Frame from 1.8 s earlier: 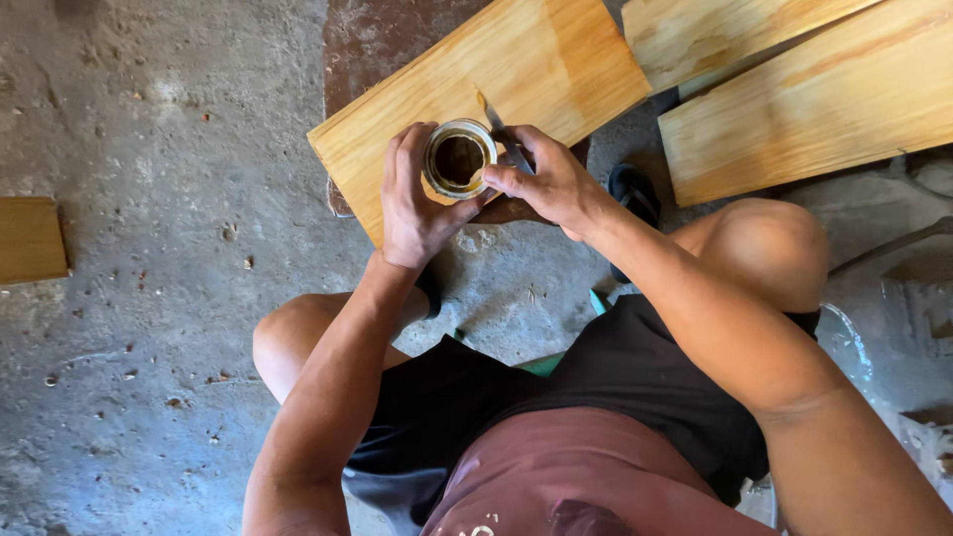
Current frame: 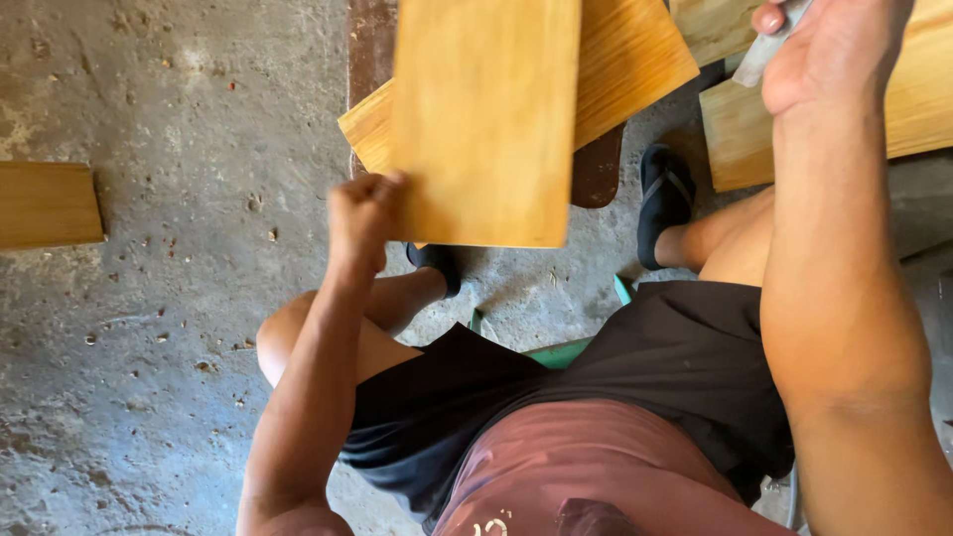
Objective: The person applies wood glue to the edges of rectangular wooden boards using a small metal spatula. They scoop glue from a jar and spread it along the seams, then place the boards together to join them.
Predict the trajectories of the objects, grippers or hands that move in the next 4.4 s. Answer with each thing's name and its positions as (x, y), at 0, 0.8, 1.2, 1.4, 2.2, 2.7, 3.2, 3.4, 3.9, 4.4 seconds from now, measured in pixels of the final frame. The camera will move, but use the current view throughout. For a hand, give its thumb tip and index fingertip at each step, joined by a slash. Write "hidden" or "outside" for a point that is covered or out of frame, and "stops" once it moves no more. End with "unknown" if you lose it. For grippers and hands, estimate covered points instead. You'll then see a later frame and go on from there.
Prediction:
small open tin can: hidden (409, 119) (395, 91) (401, 93) (426, 110) (429, 104) (437, 116) (446, 124) (448, 115) (474, 124)
small metal spatula: hidden (538, 80) (515, 141) (517, 166) (569, 196) (580, 159) (539, 117) (522, 97) (516, 120) (503, 97)
rectangular pale wooden board: (484, 104) (464, 131) stops
left hand: (393, 176)/(398, 188) (452, 154)/(389, 91) (423, 116)/(357, 74) (429, 116)/(367, 78) (441, 129)/(399, 107) (453, 140)/(401, 78) (457, 154)/(406, 85) (465, 164)/(418, 94) (474, 155)/(421, 84) (488, 161)/(441, 82)

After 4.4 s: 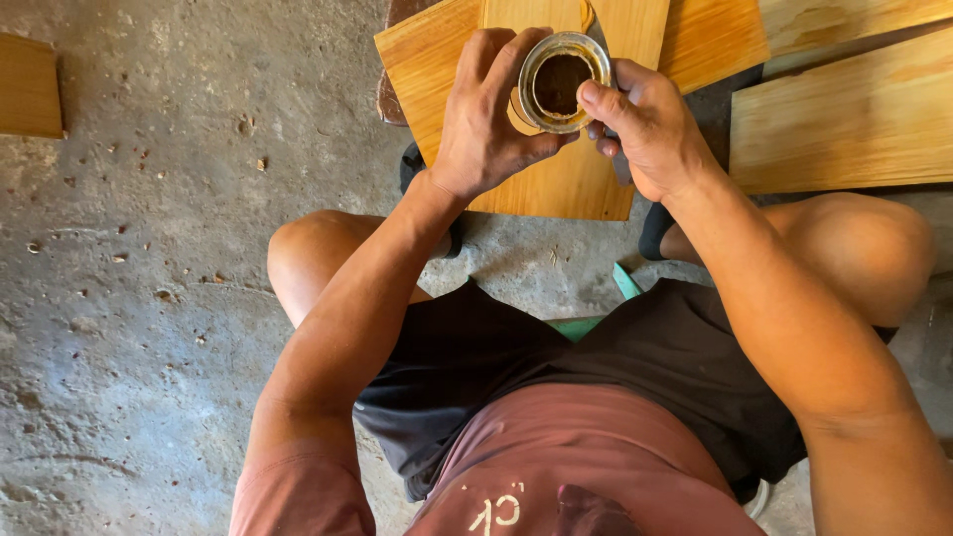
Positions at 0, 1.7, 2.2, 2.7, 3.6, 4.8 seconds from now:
small open tin can: (561, 85) outside outside outside outside outside
small metal spatula: (602, 60) outside outside outside outside (913, 87)
rectangular golden wooden board: (712, 39) (712, 39) (712, 39) (712, 39) (657, 35) (650, 68)
rectangular pale wooden board: (566, 149) outside outside outside outside outside
left hand: (564, 130)/(543, 28) outside outside unknown
right hand: (593, 86)/(588, 100) outside outside outside outside outside

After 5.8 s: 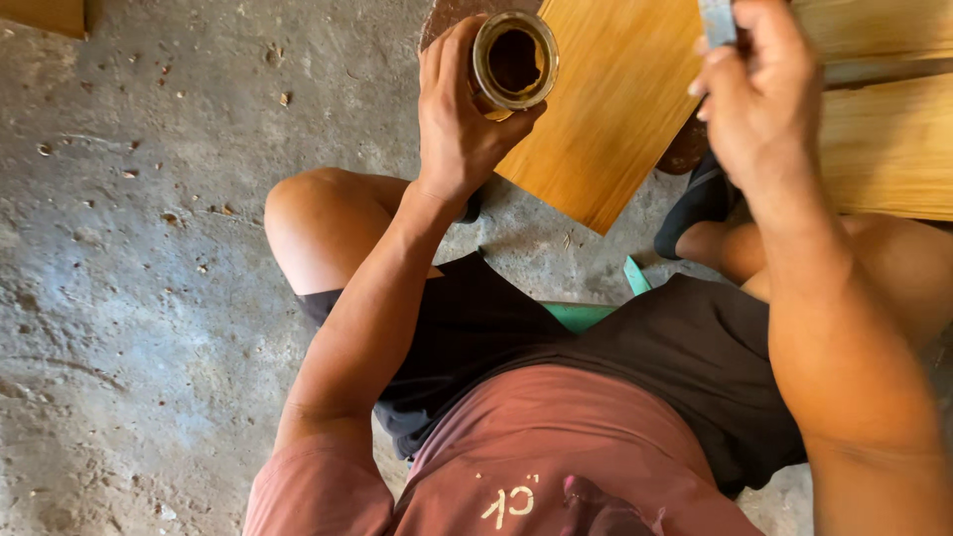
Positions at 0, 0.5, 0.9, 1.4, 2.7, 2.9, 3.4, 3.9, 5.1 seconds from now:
small open tin can: (512, 63) (542, 77) (563, 101) (563, 112) (724, 130) (830, 145) outside hidden hidden
small metal spatula: (718, 24) outside (637, 89) (630, 112) outside outside outside hidden hidden
left hand: (535, 103)/(487, 17) (550, 121)/(520, 29) (563, 143)/(550, 50) (549, 148)/(561, 61) (711, 177)/(751, 77) (809, 197)/(861, 86) outside outside outside
right hand: (719, 43)/(714, 36) (924, 16)/(909, 6) (672, 102)/(658, 88) (663, 113)/(644, 112) outside outside outside outside (766, 149)/(774, 133)

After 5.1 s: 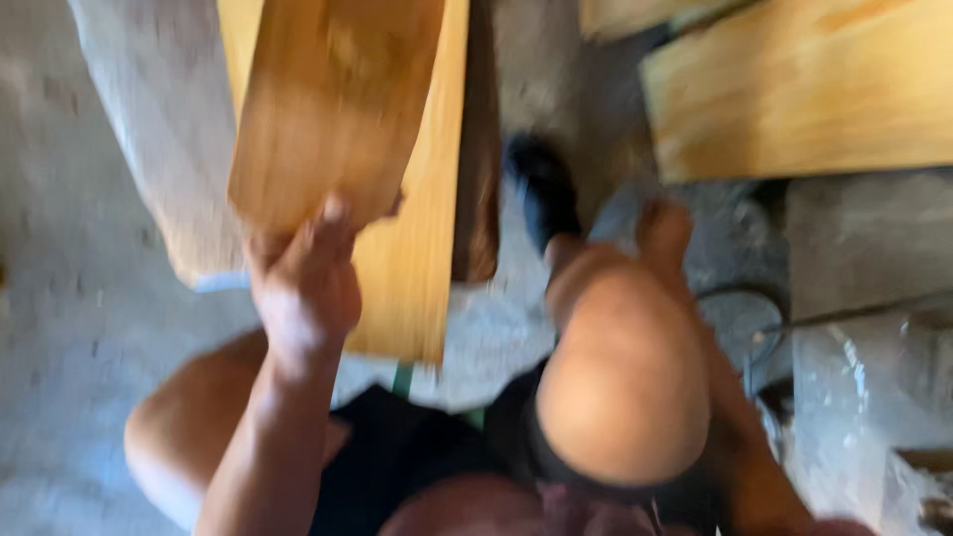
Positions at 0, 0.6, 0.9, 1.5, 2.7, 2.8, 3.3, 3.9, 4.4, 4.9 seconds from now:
small metal spatula: hidden hidden (297, 355) (222, 367) (371, 305) (376, 314) (361, 322) (362, 287) (369, 290) (350, 291)
rectangular golden wooden board: (405, 246) (405, 246) (405, 246) (405, 246) (405, 246) (405, 246) (387, 218) (369, 230) (371, 238) (381, 233)
small wooden palette with putty: (340, 97) (123, 383) (158, 352) (170, 354) (263, 176) (266, 191) hidden hidden hidden hidden
left hand: (333, 198)/(349, 196) (160, 402)/(179, 374) (208, 374)/(227, 355) (210, 374)/(226, 350) (259, 173)/(280, 187) (273, 235)/(270, 238) (336, 232)/(343, 239) (333, 238)/(329, 249) (331, 243)/(331, 253) (335, 241)/(334, 243)
right hand: (650, 155)/(656, 134) (668, 169)/(669, 149) (356, 388)/(331, 383) (276, 378)/(231, 379) (402, 317)/(381, 307) (404, 323)/(386, 314) (385, 322)/(361, 323) (379, 285)/(356, 293) (387, 286)/(360, 297) (376, 289)/(354, 299)

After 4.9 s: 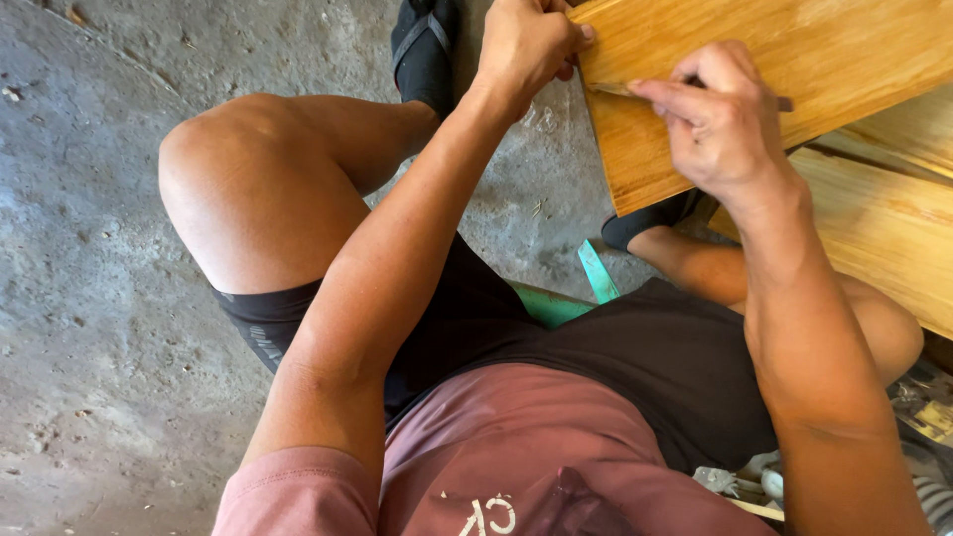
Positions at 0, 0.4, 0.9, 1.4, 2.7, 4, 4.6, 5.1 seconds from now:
small metal spatula: (633, 91) (629, 106) (660, 86) (658, 99) (639, 97) (671, 88) (666, 92) (642, 109)
right hand: (677, 106)/(648, 101) (669, 106)/(639, 106) (682, 98)/(654, 93) (698, 113)/(672, 101) (669, 127)/(647, 112) (710, 116)/(683, 94) (698, 129)/(688, 105) (646, 152)/(645, 119)

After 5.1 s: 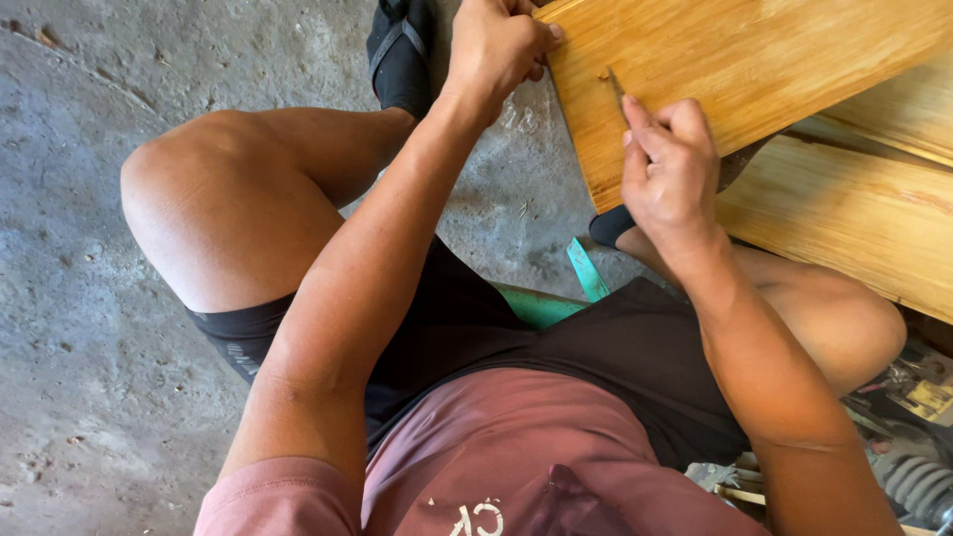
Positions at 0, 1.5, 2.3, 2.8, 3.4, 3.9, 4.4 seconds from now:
small metal spatula: (619, 95) (657, 70) (625, 83) (660, 69) (614, 88) (580, 97) (599, 89)
right hand: (626, 139)/(623, 105) (674, 109)/(668, 77) (647, 119)/(632, 86) (678, 100)/(662, 72) (655, 114)/(634, 93) (630, 115)/(599, 102) (643, 107)/(613, 95)

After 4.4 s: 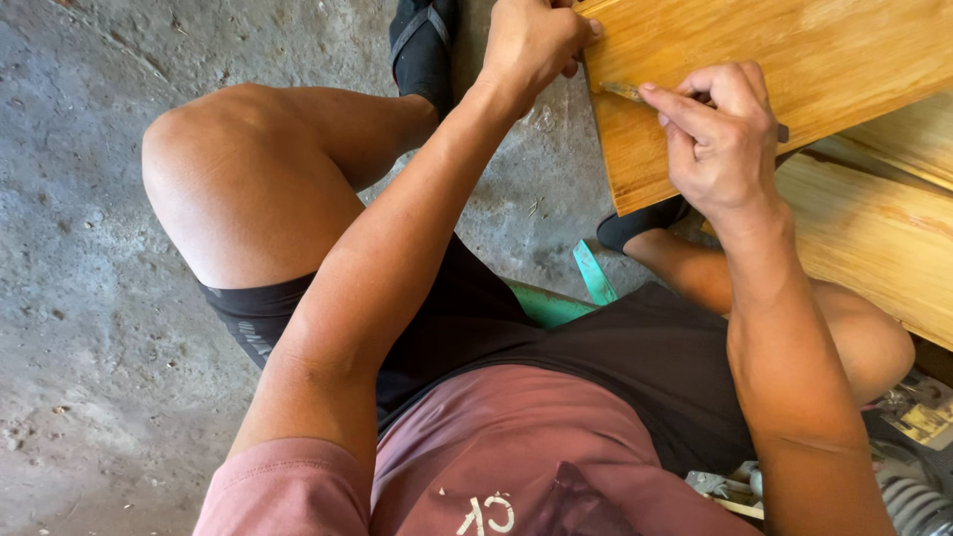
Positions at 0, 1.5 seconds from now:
small metal spatula: (633, 92) (659, 91)
right hand: (675, 114)/(647, 100) (695, 127)/(677, 103)

